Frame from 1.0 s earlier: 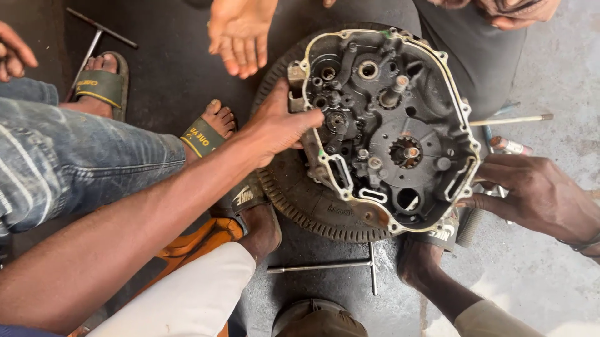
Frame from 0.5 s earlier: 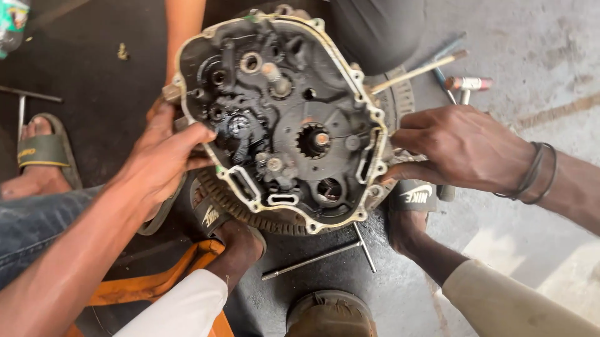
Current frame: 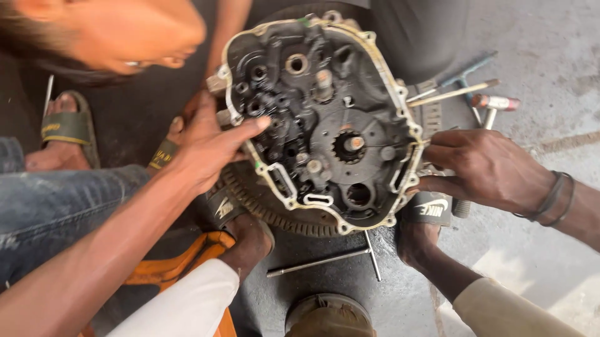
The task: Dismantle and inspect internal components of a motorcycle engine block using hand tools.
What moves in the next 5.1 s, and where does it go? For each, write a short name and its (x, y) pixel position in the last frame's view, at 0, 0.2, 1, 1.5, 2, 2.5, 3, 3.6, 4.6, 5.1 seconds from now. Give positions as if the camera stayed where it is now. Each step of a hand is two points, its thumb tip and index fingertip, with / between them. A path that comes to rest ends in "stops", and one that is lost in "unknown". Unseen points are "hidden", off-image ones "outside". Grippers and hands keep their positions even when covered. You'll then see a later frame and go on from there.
motorcycle engine crankcase: (319, 124) (321, 123) (330, 131) (343, 133) (345, 133) (347, 128) (348, 135) (349, 139) (344, 134) (344, 142)
red-tipped mallet with metal handle: (489, 120) (489, 120) (489, 120) (502, 152) (487, 141) (439, 105) (556, 123) (414, 124) (395, 150) (394, 158)
left hand: (260, 128)/(229, 87) (266, 116)/(233, 90) (267, 132)/(264, 128) (280, 134)/(254, 122) (286, 129)/(265, 120) (289, 132)/(262, 118) (286, 134)/(260, 122) (286, 130)/(263, 125) (287, 132)/(263, 117) (287, 134)/(260, 112)
right hand: (417, 191)/(417, 158) (415, 191)/(417, 161) (486, 183)/(508, 169) (498, 188)/(510, 183) unknown

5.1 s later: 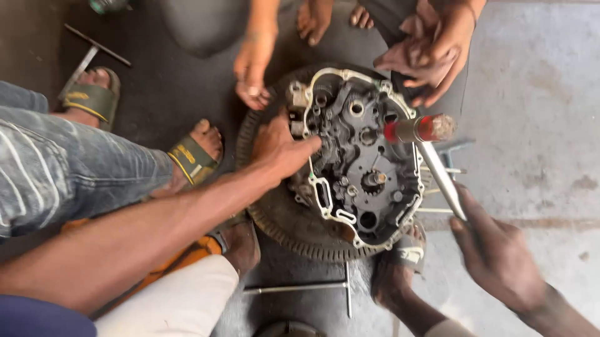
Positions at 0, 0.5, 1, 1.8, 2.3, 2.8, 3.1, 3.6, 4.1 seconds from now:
motorcycle engine crankcase: (361, 157) (363, 164) (366, 147) (366, 156) (370, 148) (370, 149) (362, 145) (348, 144) (349, 145)
red-tipped mallet with metal handle: (435, 167) (473, 164) (548, 134) (464, 153) (434, 152) outside (508, 224) (443, 236) (456, 228)
left hand: (314, 140)/(289, 116) (316, 141)/(289, 117) (315, 138)/(290, 120) (317, 138)/(293, 123) (316, 135)/(295, 122) (317, 134)/(294, 122) (308, 133)/(295, 122) (296, 132)/(292, 118) (291, 128)/(292, 118)
right hand: (467, 232)/(470, 195) (476, 227)/(482, 192) (463, 229)/(468, 189) (507, 230)/(506, 230) (463, 222)/(474, 181) (571, 256)/(577, 257) (483, 258)/(498, 253) (436, 266)/(450, 256) (431, 233)/(440, 210)

